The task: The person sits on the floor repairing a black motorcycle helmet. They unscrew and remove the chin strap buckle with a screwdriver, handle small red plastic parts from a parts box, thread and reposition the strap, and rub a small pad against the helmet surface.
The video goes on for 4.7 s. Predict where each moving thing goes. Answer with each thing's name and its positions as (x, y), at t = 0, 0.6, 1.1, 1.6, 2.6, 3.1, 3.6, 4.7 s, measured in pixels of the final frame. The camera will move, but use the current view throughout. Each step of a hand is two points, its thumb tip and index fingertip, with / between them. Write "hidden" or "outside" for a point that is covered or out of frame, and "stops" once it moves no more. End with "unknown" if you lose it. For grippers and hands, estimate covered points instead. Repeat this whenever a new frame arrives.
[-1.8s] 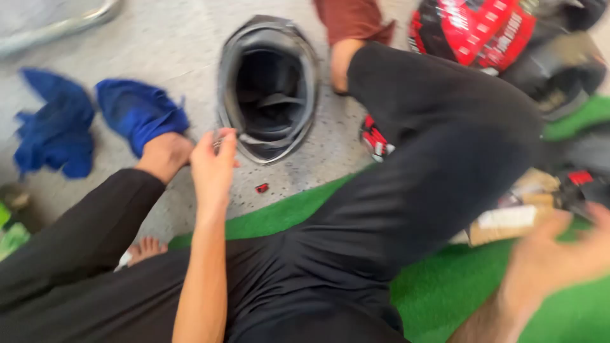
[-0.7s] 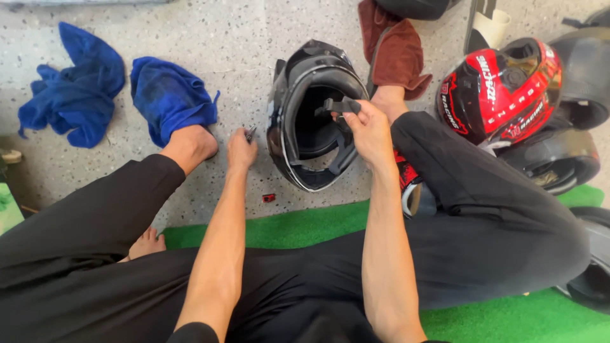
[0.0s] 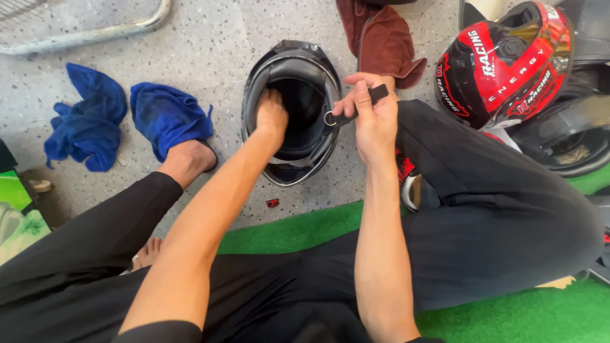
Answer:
glossy black helmet: (292, 112) (276, 110) (268, 105) stops
left hand: (279, 115)/(280, 103) (255, 133)/(268, 106) (257, 118)/(268, 112) (252, 113)/(262, 105) (249, 116)/(249, 117) (252, 119)/(254, 123) (263, 124)/(266, 129) (276, 130)/(263, 141)
right hand: (360, 82)/(348, 79) (303, 114)/(305, 92) (286, 123)/(289, 106) (281, 126)/(285, 109) (288, 112)/(287, 98) (294, 111)/(292, 99) (288, 111)/(286, 111) (280, 120)/(286, 115)

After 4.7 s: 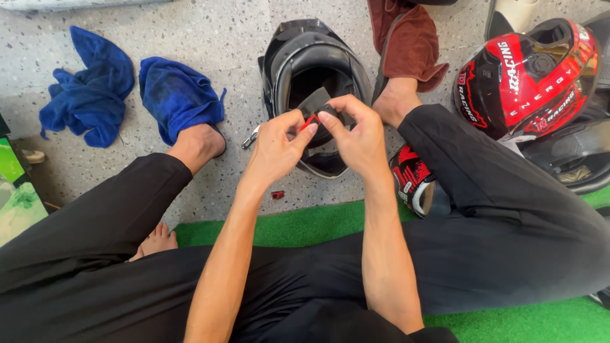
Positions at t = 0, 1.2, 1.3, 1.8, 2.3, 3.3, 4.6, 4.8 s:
glossy black helmet: (315, 97) (315, 99) (313, 99) (319, 98) (318, 104) (318, 100) (331, 105) (332, 108)
left hand: (314, 127)/(298, 136) (310, 126)/(299, 121) (311, 127)/(299, 123) (307, 126)/(301, 123) (309, 118)/(309, 115) (310, 98)/(304, 112) (342, 152)/(334, 139) (343, 140)/(333, 139)
right hand: (320, 117)/(326, 112) (320, 115)/(326, 109) (321, 115)/(327, 108) (326, 118)/(331, 112) (321, 116)/(320, 93) (322, 124)/(324, 121) (368, 139)/(370, 140) (364, 130)/(366, 133)

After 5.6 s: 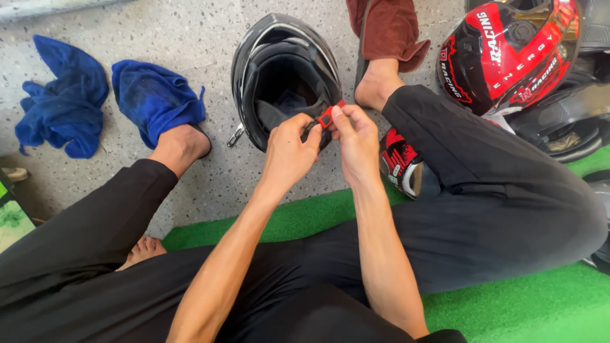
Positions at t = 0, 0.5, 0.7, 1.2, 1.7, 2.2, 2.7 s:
glossy black helmet: (285, 84) (287, 105) (289, 117) (293, 110) outside outside outside
left hand: (319, 124)/(317, 129) (303, 111)/(310, 128) (288, 120)/(295, 139) (239, 119)/(225, 96) (250, 108)/(218, 86) (251, 111)/(231, 91) (286, 123)/(277, 104)
right hand: (338, 109)/(332, 114) (348, 108)/(345, 104) (317, 130)/(344, 97) (338, 120)/(350, 104) outside outside outside

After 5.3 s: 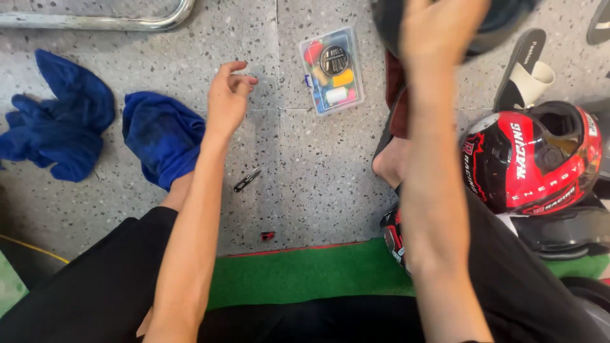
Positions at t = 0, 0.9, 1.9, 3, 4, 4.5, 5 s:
matte carbon-pattern helmet: hidden (377, 9) (414, 31) (377, 35) (371, 43) (369, 46) (368, 49)
left hand: (246, 84)/(244, 68) (247, 106)/(249, 91) (309, 100)/(299, 61) (393, 66)/(403, 36) (402, 90)/(416, 61) (388, 56)/(394, 31) (390, 46)/(390, 32)

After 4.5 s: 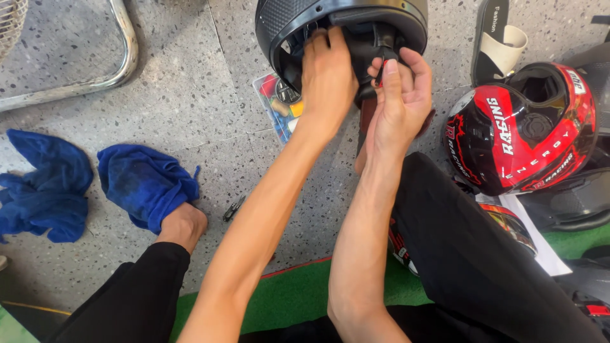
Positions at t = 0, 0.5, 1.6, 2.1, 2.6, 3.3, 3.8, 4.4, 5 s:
left hand: (342, 59)/(341, 32) (341, 47)/(339, 33) (324, 102)/(328, 47) (301, 92)/(294, 46) (276, 84)/(272, 58) (302, 140)/(302, 119) (303, 185)/(306, 166) (310, 189)/(314, 172) (309, 188)/(315, 171)
right hand: (392, 66)/(403, 52) (383, 73)/(404, 51) (340, 94)/(339, 78) (347, 94)/(349, 81) (354, 37)/(386, 9) (366, 50)/(363, 40) (379, 91)/(377, 77) (360, 102)/(362, 86) (354, 116)/(371, 90)

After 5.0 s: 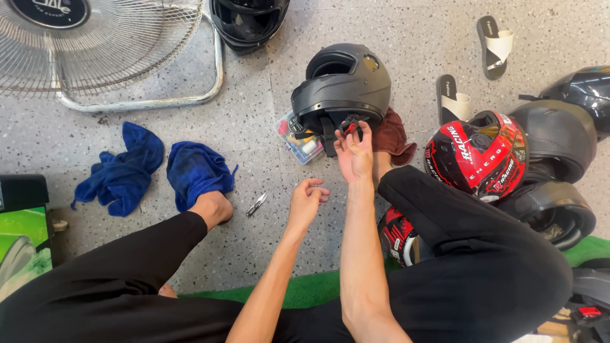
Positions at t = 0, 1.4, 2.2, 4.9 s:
matte carbon-pattern helmet: (341, 92) (341, 113) (342, 118) (352, 140)
left hand: (317, 192)/(322, 181) (336, 160)/(339, 157) (337, 168)/(339, 160) (280, 166)/(288, 165)
right hand: (350, 135)/(361, 121) (340, 167)/(349, 157) (352, 163)/(358, 158) (380, 134)/(378, 139)

